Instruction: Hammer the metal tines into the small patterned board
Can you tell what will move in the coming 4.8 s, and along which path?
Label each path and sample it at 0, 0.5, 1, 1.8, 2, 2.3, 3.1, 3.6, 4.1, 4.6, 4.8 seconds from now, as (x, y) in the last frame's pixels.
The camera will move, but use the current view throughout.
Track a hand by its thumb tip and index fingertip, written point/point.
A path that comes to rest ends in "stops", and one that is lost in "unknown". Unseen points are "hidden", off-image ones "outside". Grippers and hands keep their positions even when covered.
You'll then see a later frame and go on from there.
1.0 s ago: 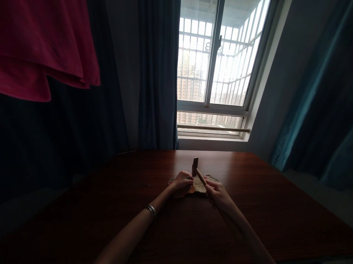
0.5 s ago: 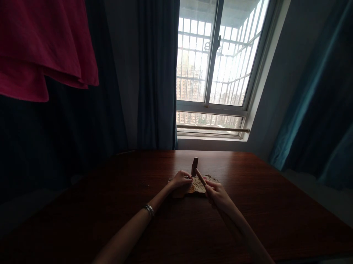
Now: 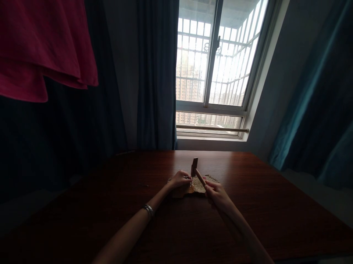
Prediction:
wooden-handled hammer: (202, 180) (203, 180) (202, 180) (203, 178) (201, 181) (201, 181) (203, 179) (201, 180) (201, 181) (212, 179) (215, 182)
left hand: (193, 181)/(192, 181) (193, 180)/(192, 180) (193, 181)/(192, 180) (192, 180)/(192, 181) (192, 181)/(192, 181) (193, 181)/(193, 181) (193, 182)/(192, 181) (193, 182)/(192, 182) (193, 182)/(192, 181) (193, 183)/(193, 178) (189, 184)/(191, 173)
right hand: (204, 186)/(200, 180) (205, 183)/(201, 181) (204, 182)/(200, 182) (204, 182)/(200, 180) (203, 184)/(199, 182) (203, 184)/(199, 181) (205, 183)/(200, 180) (204, 184)/(199, 181) (203, 185)/(199, 179) (212, 183)/(210, 178) (216, 185)/(214, 180)

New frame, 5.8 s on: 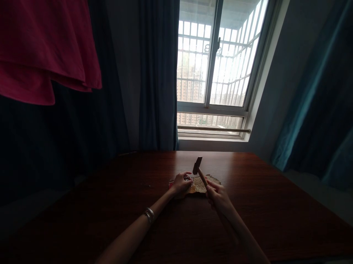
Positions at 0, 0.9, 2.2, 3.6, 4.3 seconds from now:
wooden-handled hammer: (205, 182) (202, 180) (203, 181) (204, 180) (232, 186)
left hand: (192, 181)/(192, 174) (191, 181)/(190, 177) (192, 182)/(191, 177) (193, 182)/(191, 178) (183, 178)/(183, 167)
right hand: (207, 184)/(204, 179) (204, 184)/(201, 178) (204, 185)/(201, 180) (205, 184)/(202, 179) (233, 191)/(232, 185)

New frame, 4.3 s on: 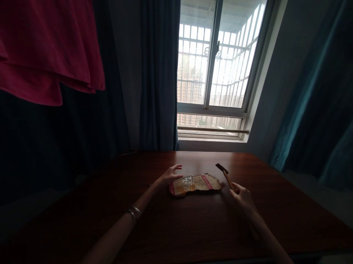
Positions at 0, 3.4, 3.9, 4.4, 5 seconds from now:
wooden-handled hammer: (231, 185) (235, 191) stops
small metal tine: (149, 184) (149, 184) (148, 183) (171, 173) (192, 182)
left hand: (183, 177)/(183, 166) (148, 183)/(143, 186) (148, 185)/(144, 184) (170, 172)/(169, 174) (194, 183)/(192, 185)

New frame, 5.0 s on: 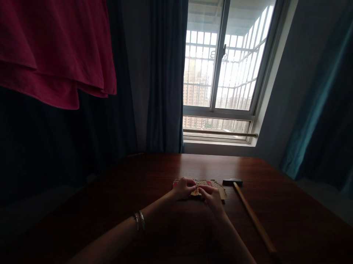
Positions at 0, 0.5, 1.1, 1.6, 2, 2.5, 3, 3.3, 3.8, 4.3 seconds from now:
left hand: (199, 187)/(197, 190) (199, 189)/(198, 192) (188, 188)/(188, 176) (194, 188)/(194, 182) (195, 185)/(195, 181) (196, 183)/(196, 182) (197, 184)/(197, 183) (197, 185)/(197, 183) stops
right hand: (199, 188)/(197, 188) (198, 188)/(197, 188) (201, 179)/(201, 180) (200, 179)/(198, 180) stops

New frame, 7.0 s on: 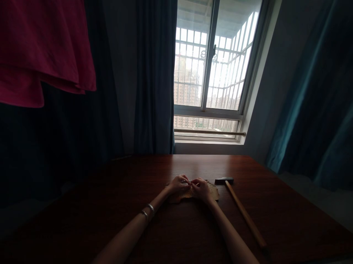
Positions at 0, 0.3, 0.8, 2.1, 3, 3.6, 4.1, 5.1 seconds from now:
wooden-handled hammer: (234, 197) (234, 197) (234, 197) (208, 184) (201, 185) (200, 182) stops
right hand: (192, 183)/(191, 185) (191, 183)/(191, 185) (204, 180)/(203, 178) (204, 182)/(203, 184) (198, 183)/(195, 184) (197, 180)/(194, 183) stops

